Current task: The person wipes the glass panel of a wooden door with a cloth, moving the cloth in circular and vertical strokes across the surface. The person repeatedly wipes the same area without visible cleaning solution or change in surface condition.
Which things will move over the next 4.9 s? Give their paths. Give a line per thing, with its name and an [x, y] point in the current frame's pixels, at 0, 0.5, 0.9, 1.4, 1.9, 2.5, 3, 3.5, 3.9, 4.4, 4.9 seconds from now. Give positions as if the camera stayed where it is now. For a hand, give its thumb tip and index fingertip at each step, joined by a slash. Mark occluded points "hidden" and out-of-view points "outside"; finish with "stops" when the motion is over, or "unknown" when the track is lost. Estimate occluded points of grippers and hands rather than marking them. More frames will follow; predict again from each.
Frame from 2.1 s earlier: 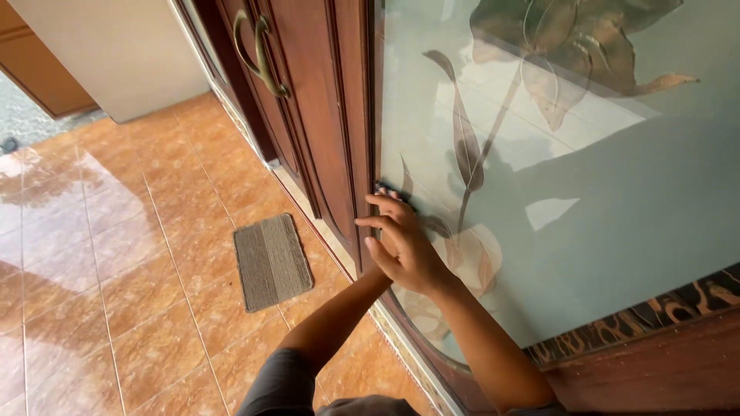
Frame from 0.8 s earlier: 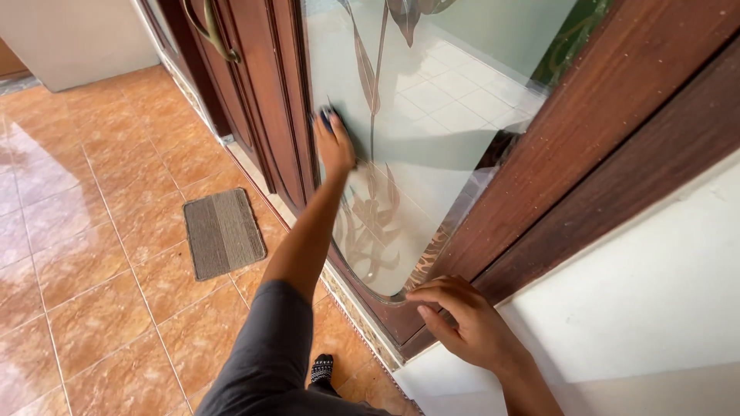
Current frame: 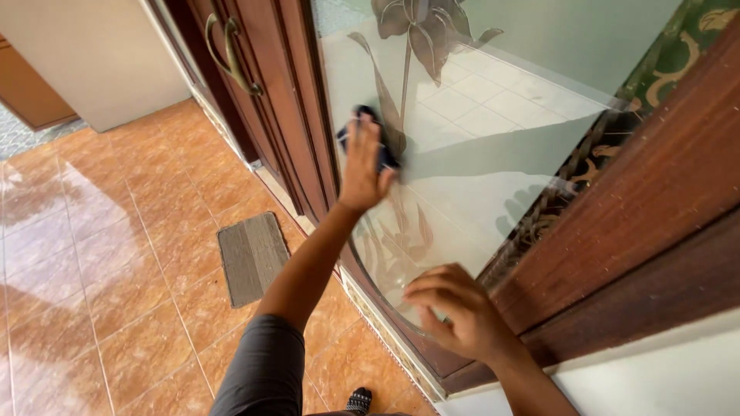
navy and white checked cloth: [368, 142] [339, 132] [309, 112] [413, 133] [428, 215] [502, 321] [572, 309] [567, 307] [567, 302] [592, 272] [514, 320]
left hand: [395, 165]/[374, 127] [352, 145]/[339, 117] [316, 115]/[296, 94] [442, 157]/[427, 113] [444, 219]/[420, 190] [524, 355]/[532, 327] [608, 365]/[624, 320] [583, 344]/[580, 296] [497, 292]/[532, 277] [473, 281]/[497, 217] [484, 279]/[494, 229]
right hand: [414, 307]/[407, 301] [384, 297]/[375, 287] [388, 296]/[382, 280] [403, 335]/[393, 323] outside outside outside [508, 408]/[530, 390] [537, 318]/[539, 284] [559, 248]/[576, 248] [504, 314]/[502, 297]

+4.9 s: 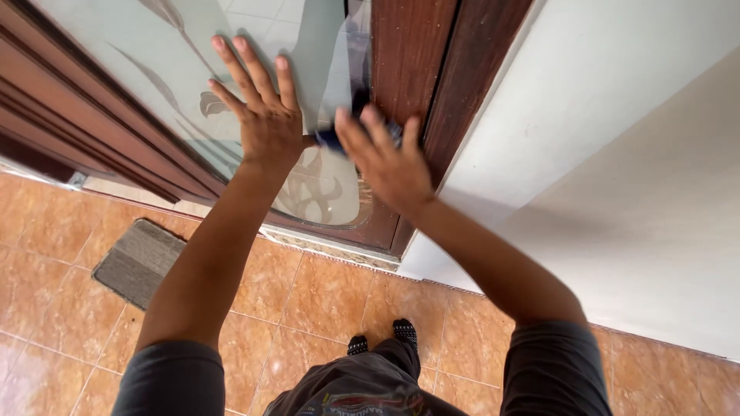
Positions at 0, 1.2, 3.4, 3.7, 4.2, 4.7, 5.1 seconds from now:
navy and white checked cloth: [361, 136] outside hidden hidden hidden hidden outside
left hand: [331, 127]/[284, 55] [331, 68]/outside outside outside outside outside outside
right hand: [355, 139]/[334, 120] [345, 42]/[315, 5] unknown

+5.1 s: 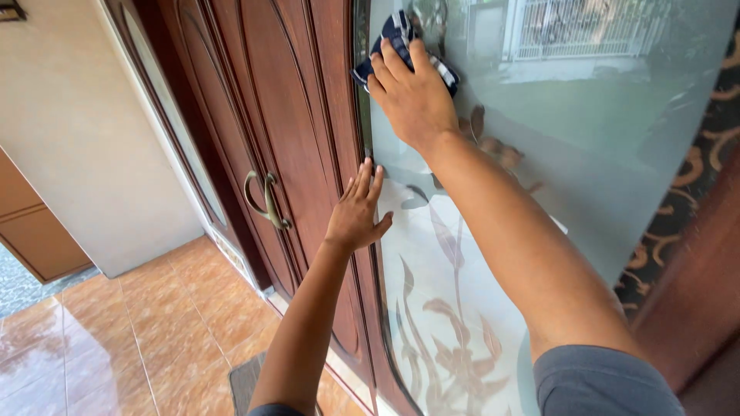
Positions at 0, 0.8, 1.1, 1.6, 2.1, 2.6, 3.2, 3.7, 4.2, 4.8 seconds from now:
navy and white checked cloth: [402, 58] [698, 191] [566, 309] outside outside outside [555, 259] [494, 253] [465, 181] [504, 168]
left hand: [393, 214]/[382, 170] outside/[494, 401] outside outside outside outside [513, 367]/[459, 277] [494, 354]/[456, 272] [491, 346]/[452, 269] [491, 354]/[451, 277]
right hand: [382, 101]/[368, 73] [613, 185]/[620, 126] [530, 339]/[519, 323] outside outside outside [538, 321]/[532, 250] [483, 293]/[460, 239] [435, 224]/[442, 182] [469, 195]/[478, 142]

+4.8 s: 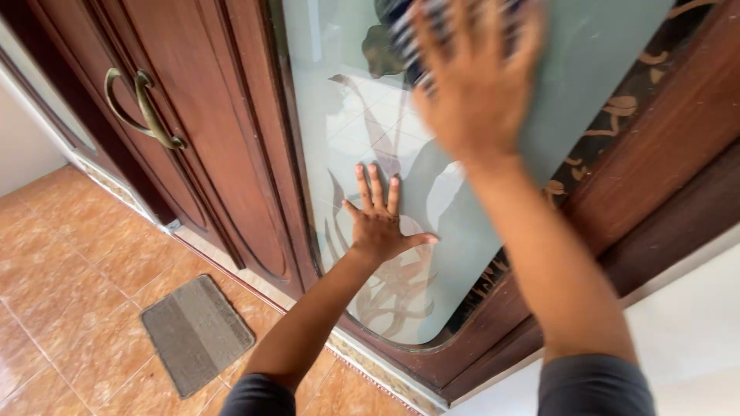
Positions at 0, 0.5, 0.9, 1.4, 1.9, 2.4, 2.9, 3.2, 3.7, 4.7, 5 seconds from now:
navy and white checked cloth: [451, 32] [551, 65] [440, 263] outside [437, 399] [519, 156] [478, 82] [549, 215] [529, 221] [493, 231] [462, 91]
left hand: [439, 239]/[396, 175] [441, 244]/[404, 176] [408, 371]/[406, 339] outside [444, 406]/[431, 392] [548, 214]/[555, 158] [514, 111]/[494, 63] [561, 264]/[584, 227] unknown
right hand: [412, 75]/outside [502, 97]/[521, 21] [428, 291]/[418, 279] outside/[523, 388] outside [495, 307]/[490, 291] [497, 315]/[489, 306] [530, 308]/[527, 309] [500, 297]/[493, 298] [508, 312]/[529, 323] [494, 316]/[514, 326]

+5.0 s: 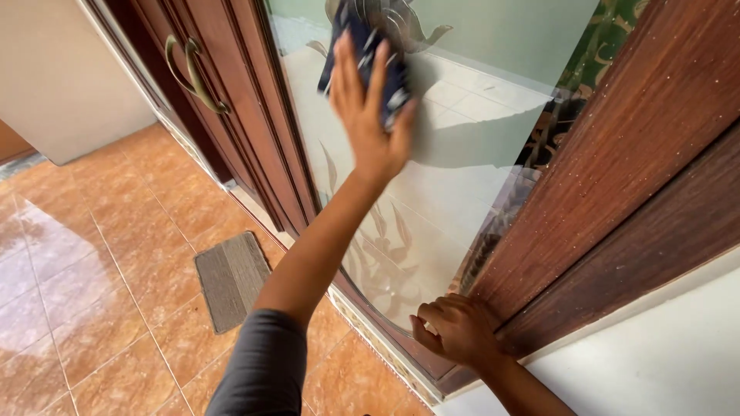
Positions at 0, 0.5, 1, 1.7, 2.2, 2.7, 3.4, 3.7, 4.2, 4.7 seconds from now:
navy and white checked cloth: [365, 67] [429, 261] [374, 364] outside [509, 219] [540, 164] [590, 75] [433, 238] [378, 141] [619, 43]
left hand: [416, 113]/[388, 61] [433, 290]/[454, 277] [373, 355]/[380, 347] outside [415, 284]/[385, 194] [417, 273]/[392, 176] [412, 269]/[395, 172] [408, 269]/[394, 174] [417, 268]/[402, 178] [414, 265]/[392, 172]
right hand: [414, 318]/[434, 333] [409, 336]/[430, 342] outside outside [422, 272]/[454, 188] unknown

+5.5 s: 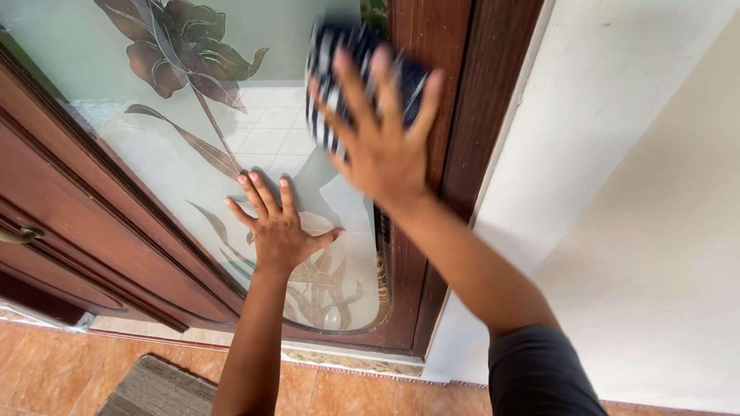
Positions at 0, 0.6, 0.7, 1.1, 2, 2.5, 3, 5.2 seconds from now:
navy and white checked cloth: [364, 90] [457, 368] [478, 387] outside [464, 358] [325, 362] [385, 340] [377, 85]
left hand: [339, 233]/[281, 173] [372, 405]/[371, 382] outside/[406, 396] outside/[497, 392] [434, 380]/[429, 370] [300, 383]/[311, 358] [329, 374]/[342, 346] [341, 248]/[300, 185]
right hand: [326, 123]/[302, 87] [464, 353]/[454, 341] [495, 364]/[478, 362] outside/[523, 384] [509, 365]/[472, 353] [393, 355]/[369, 363] [422, 321]/[409, 306] [340, 109]/[339, 55]

